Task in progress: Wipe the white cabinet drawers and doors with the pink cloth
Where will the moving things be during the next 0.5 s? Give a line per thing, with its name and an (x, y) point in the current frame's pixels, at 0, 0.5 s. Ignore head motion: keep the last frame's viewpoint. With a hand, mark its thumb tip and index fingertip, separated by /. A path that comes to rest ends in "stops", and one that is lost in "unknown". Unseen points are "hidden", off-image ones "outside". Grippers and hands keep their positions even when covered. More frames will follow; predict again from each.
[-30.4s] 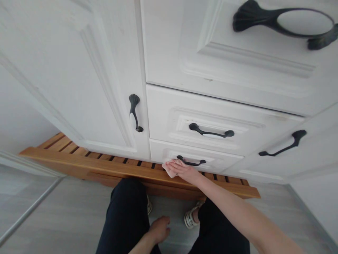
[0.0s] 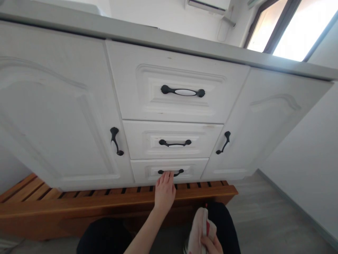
white drawer with black handle: (170, 171) (172, 194)
left hand: (170, 185)/(173, 173) (176, 213)/(176, 200)

